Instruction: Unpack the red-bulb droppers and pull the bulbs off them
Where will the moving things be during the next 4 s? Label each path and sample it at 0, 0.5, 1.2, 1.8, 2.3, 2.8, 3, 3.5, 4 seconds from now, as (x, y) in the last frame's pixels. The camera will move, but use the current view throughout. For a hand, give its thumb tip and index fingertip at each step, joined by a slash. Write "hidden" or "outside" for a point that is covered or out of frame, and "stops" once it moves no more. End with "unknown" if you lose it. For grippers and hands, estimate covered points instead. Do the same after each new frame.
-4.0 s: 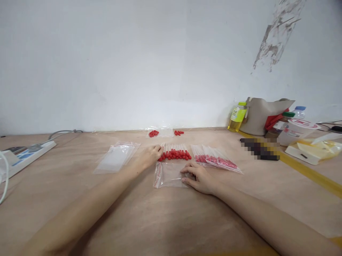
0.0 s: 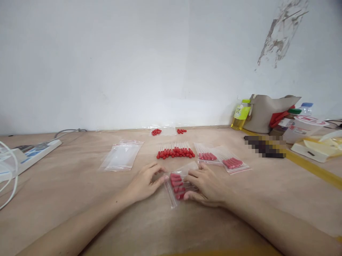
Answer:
clear zip bag: (183, 185) (183, 179) (183, 175) (187, 185) (184, 188) (184, 190) (182, 189) (179, 179) (179, 174)
left hand: (167, 178)/(167, 175) (173, 178)/(171, 174) (173, 174)/(168, 165) (172, 180)/(173, 173) (167, 177)/(168, 171) (173, 178)/(171, 175) (168, 176)/(169, 170) (167, 173)/(169, 173) (171, 179)/(174, 172)
right hand: (186, 201)/(183, 183) (181, 188)/(179, 171) (181, 187)/(180, 169) (169, 173)/(164, 177) (170, 172)/(167, 177) (171, 173)/(169, 178) (172, 171)/(169, 176) (182, 184)/(182, 176) (190, 179)/(186, 173)

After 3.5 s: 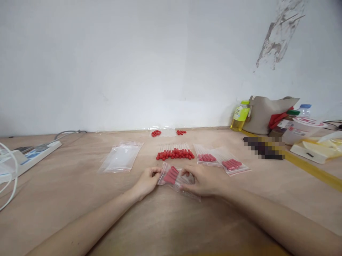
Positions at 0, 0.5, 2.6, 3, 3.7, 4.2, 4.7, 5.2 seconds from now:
clear zip bag: (179, 181) (179, 175) (177, 173) (178, 173) (180, 174) (181, 174) (180, 174) (177, 174)
bunch of red-bulb droppers: hidden (175, 178) (151, 150) (155, 155) stops
bunch of red-bulb droppers: hidden hidden (174, 169) (174, 169) (174, 169) (176, 173) (170, 178) (162, 172)
left hand: (167, 174)/(169, 174) (170, 180)/(174, 173) (149, 154)/(153, 150) (156, 160)/(158, 151) (161, 174)/(160, 178) (173, 179)/(175, 170) (169, 180)/(169, 179) (159, 173)/(164, 172)
right hand: (181, 185)/(182, 178) (189, 180)/(185, 175) (192, 178)/(190, 176) (194, 179)/(192, 176) (196, 179)/(194, 175) (193, 178)/(189, 176) stops

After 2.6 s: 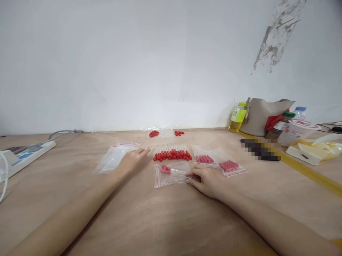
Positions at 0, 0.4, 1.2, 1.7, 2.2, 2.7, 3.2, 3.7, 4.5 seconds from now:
bunch of red-bulb droppers: (170, 171) (170, 171) (170, 171) (173, 174) (167, 180) (158, 174) (130, 137) (154, 152) (151, 155)
left hand: (146, 155)/(150, 151) (153, 161)/(155, 152) (158, 176)/(157, 180) (169, 181)/(172, 172) (165, 182)/(165, 181) (155, 175)/(160, 174) (131, 140)/(132, 137) (152, 154)/(155, 153) (149, 152)/(150, 150)

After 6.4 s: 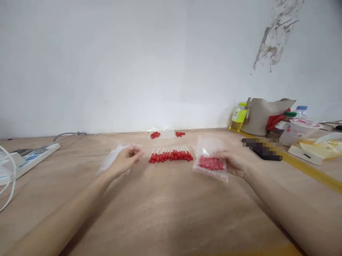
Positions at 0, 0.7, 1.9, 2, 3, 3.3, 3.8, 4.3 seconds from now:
clear zip bag: (211, 160) (183, 193) (186, 193) (187, 193) (186, 202) (186, 202) (183, 191) (178, 184)
left hand: (144, 153)/(142, 155) (170, 179)/(171, 175) (172, 187)/(171, 188) (172, 186)/(171, 187) (173, 179)/(169, 187) (174, 179)/(169, 187) (168, 178)/(164, 178) (164, 185)/(165, 186)
right hand: (211, 158)/(211, 156) (192, 177)/(193, 173) (172, 175)/(167, 180) (173, 175)/(168, 181) (172, 180)/(170, 183) (171, 181)/(170, 184) (174, 171)/(175, 174) (187, 190)/(188, 182)

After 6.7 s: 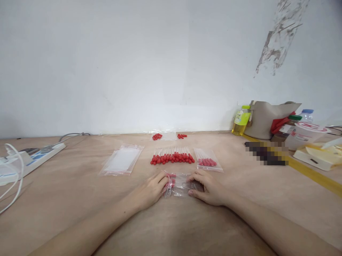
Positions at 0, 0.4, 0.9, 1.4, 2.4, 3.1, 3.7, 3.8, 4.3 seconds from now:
bunch of red-bulb droppers: (170, 185) (164, 181) (138, 143) (157, 157) (155, 157) (155, 157) (155, 157) (155, 157) hidden
bunch of red-bulb droppers: hidden hidden (173, 182) (173, 182) (173, 182) (171, 184) (146, 141) (158, 142) (168, 154)
left hand: (166, 186)/(171, 185) (163, 181)/(163, 184) (136, 143)/(137, 141) (160, 151)/(162, 154) (168, 189)/(168, 182) (165, 185)/(165, 184) (144, 144)/(142, 140) (156, 144)/(156, 142) (170, 152)/(171, 155)

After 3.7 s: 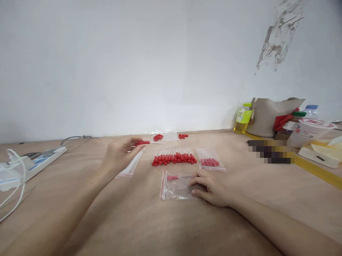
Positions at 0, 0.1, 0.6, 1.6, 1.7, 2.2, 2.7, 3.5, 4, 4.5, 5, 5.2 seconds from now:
clear zip bag: (178, 186) (178, 186) (178, 187) (179, 186) (178, 185) (178, 186) (175, 185) (174, 186) (175, 186) (177, 187) (173, 191) (173, 193)
bunch of red-bulb droppers: (146, 143) (159, 143) (169, 155) (165, 156) (165, 156) hidden hidden hidden hidden hidden hidden hidden
red-bulb dropper: (177, 178) (177, 178) (177, 178) (177, 178) (177, 178) (177, 178) (170, 175) (146, 157) (150, 161) stops
left hand: (144, 146)/(142, 142) (157, 146)/(157, 143) (171, 153)/(172, 156) (160, 181)/(161, 181) (164, 181)/(166, 178) (169, 179)/(165, 179) (160, 174)/(159, 178) (148, 161)/(147, 159) (151, 168)/(152, 158) (168, 194)/(177, 183) (161, 186)/(158, 176) (160, 189)/(155, 186)
right hand: (194, 193)/(189, 189) (194, 193)/(189, 189) (194, 193)/(189, 188) (195, 193)/(189, 183) (194, 193)/(188, 180) (193, 197)/(185, 184) (193, 193)/(186, 182) (193, 192)/(187, 181) (194, 193)/(187, 181) (193, 198)/(184, 183) (207, 166)/(207, 162) (210, 169)/(209, 163)

